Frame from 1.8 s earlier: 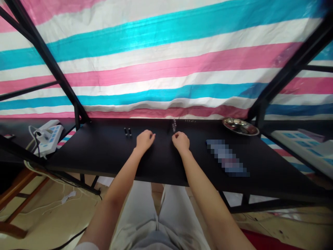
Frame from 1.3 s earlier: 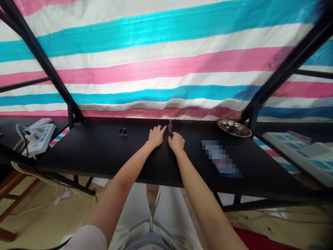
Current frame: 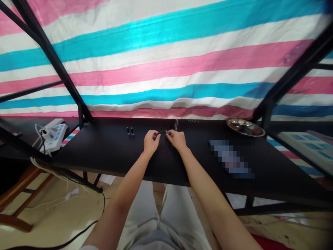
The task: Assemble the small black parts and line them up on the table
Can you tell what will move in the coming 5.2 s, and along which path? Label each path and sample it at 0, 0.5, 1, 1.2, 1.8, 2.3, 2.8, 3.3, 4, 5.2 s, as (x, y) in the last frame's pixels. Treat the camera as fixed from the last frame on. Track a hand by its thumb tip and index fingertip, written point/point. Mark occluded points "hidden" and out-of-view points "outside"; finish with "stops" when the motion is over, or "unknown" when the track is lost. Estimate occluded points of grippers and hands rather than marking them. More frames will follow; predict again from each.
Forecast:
black bolt: (160, 133) (161, 134) (163, 136) (160, 136) (159, 136) (150, 128) (137, 131) stops
small silver nut: (166, 132) (165, 135) hidden hidden hidden (151, 130) (137, 135) stops
left hand: (159, 135)/(158, 134) (159, 135)/(160, 130) (161, 138)/(164, 133) (160, 137)/(161, 136) (160, 136)/(159, 136) (149, 125)/(149, 127) (136, 128)/(137, 129) (135, 128)/(136, 129) (146, 122)/(146, 121) (164, 129)/(164, 128)
right hand: (168, 134)/(168, 134) (166, 136)/(165, 136) (165, 137)/(166, 137) (163, 138)/(163, 137) (162, 138)/(163, 138) (160, 138)/(160, 136) (161, 138)/(161, 137) (162, 138)/(161, 137) (177, 131)/(177, 132) (174, 130)/(174, 131)

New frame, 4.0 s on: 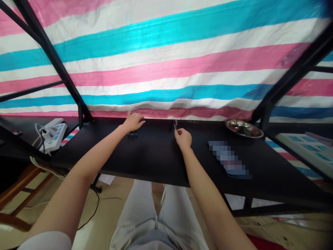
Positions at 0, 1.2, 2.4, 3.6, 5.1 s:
black bolt: hidden (161, 129) (156, 132) (159, 137) (140, 131)
small silver nut: (176, 130) (174, 129) (162, 132) hidden (140, 134)
left hand: (145, 122)/(144, 122) (163, 129)/(162, 128) (152, 134)/(153, 133) (158, 138)/(158, 137) (140, 128)/(139, 129)
right hand: (176, 131)/(175, 133) (173, 130)/(173, 132) (163, 136)/(164, 137) (162, 138)/(162, 139) (160, 137)/(160, 138)

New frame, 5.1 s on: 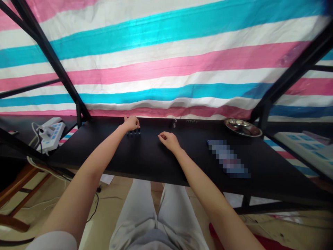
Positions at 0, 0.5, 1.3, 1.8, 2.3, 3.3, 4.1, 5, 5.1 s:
black bolt: hidden hidden hidden (157, 131) (154, 131) (158, 131) (162, 133) (165, 135) (164, 133)
small silver nut: hidden hidden hidden hidden (172, 127) (167, 130) (167, 134) (156, 132) (155, 132)
left hand: (140, 127)/(138, 128) (153, 121)/(155, 116) (167, 125)/(168, 126) (156, 132)/(156, 131) (153, 133)/(153, 132) (154, 133)/(155, 131) (159, 135)/(159, 134) (164, 137)/(162, 137) (164, 135)/(162, 135)
right hand: (159, 136)/(159, 138) (166, 133)/(166, 134) (174, 132)/(175, 129) (169, 130)/(172, 126) (171, 131)/(171, 127) (171, 129)/(171, 130) (168, 131)/(168, 135) (172, 128)/(172, 139) (171, 128)/(172, 139)

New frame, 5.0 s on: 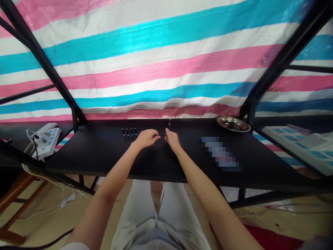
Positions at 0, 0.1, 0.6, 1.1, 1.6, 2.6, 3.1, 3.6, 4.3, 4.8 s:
black bolt: (161, 135) (160, 133) (145, 129) (140, 130) stops
black bolt: hidden hidden hidden hidden hidden hidden hidden hidden (162, 126) (156, 134)
small silver nut: (152, 133) (151, 132) (146, 132) (140, 133) stops
left hand: (160, 137)/(158, 137) (160, 135)/(158, 135) (145, 126)/(145, 126) (138, 127)/(140, 128) (139, 128)/(141, 128) (138, 129)/(140, 129) (154, 126)/(158, 120) (164, 126)/(168, 116) (163, 128)/(163, 127) (158, 135)/(157, 134)
right hand: (166, 128)/(167, 138) (166, 128)/(167, 138) (163, 131)/(163, 139) (161, 132)/(162, 140) (159, 133)/(161, 141) (159, 134)/(161, 142) (162, 135)/(162, 134) (167, 134)/(166, 132) (168, 134)/(168, 131) (164, 129)/(167, 125)

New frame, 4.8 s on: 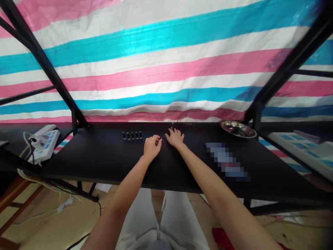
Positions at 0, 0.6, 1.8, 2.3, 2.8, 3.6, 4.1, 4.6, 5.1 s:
black bolt: (159, 140) (158, 139) (159, 135) (161, 138) (160, 138) (159, 133) (147, 135) stops
small silver nut: (171, 129) (169, 129) (169, 133) (165, 136) (163, 138) (153, 138) (147, 138) stops
left hand: (161, 140)/(160, 139) (160, 139)/(160, 139) (158, 138)/(156, 138) (161, 140)/(159, 139) (159, 140)/(158, 139) (159, 133)/(159, 132) (148, 133)/(147, 132) (145, 134)/(145, 132) (154, 129)/(155, 129)
right hand: (166, 134)/(169, 129) (167, 132)/(167, 127) (174, 129)/(172, 132) (167, 133)/(165, 135) (165, 134)/(161, 137) (165, 140)/(161, 136) (168, 138)/(164, 136) stops

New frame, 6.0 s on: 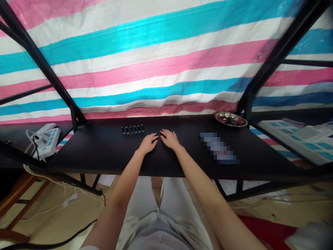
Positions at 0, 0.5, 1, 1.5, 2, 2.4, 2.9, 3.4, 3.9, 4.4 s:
black bolt: (143, 128) (143, 128) (143, 128) (144, 128) (154, 132) stops
small silver nut: (143, 131) (143, 131) (143, 131) (145, 131) (158, 132) (160, 131) hidden hidden hidden hidden
left hand: (157, 141)/(160, 137) (156, 140)/(159, 137) (135, 127)/(139, 131) (139, 127)/(140, 129) (154, 134)/(153, 132) (154, 134)/(155, 132) (155, 135)/(156, 132) (154, 133)/(155, 133) (153, 131)/(154, 137) (152, 129)/(152, 137)
right hand: (161, 136)/(159, 132) (161, 136)/(159, 132) (144, 133)/(145, 131) (145, 131)/(145, 130) (159, 132)/(157, 131) (163, 127)/(162, 133) (161, 128)/(162, 135) stops

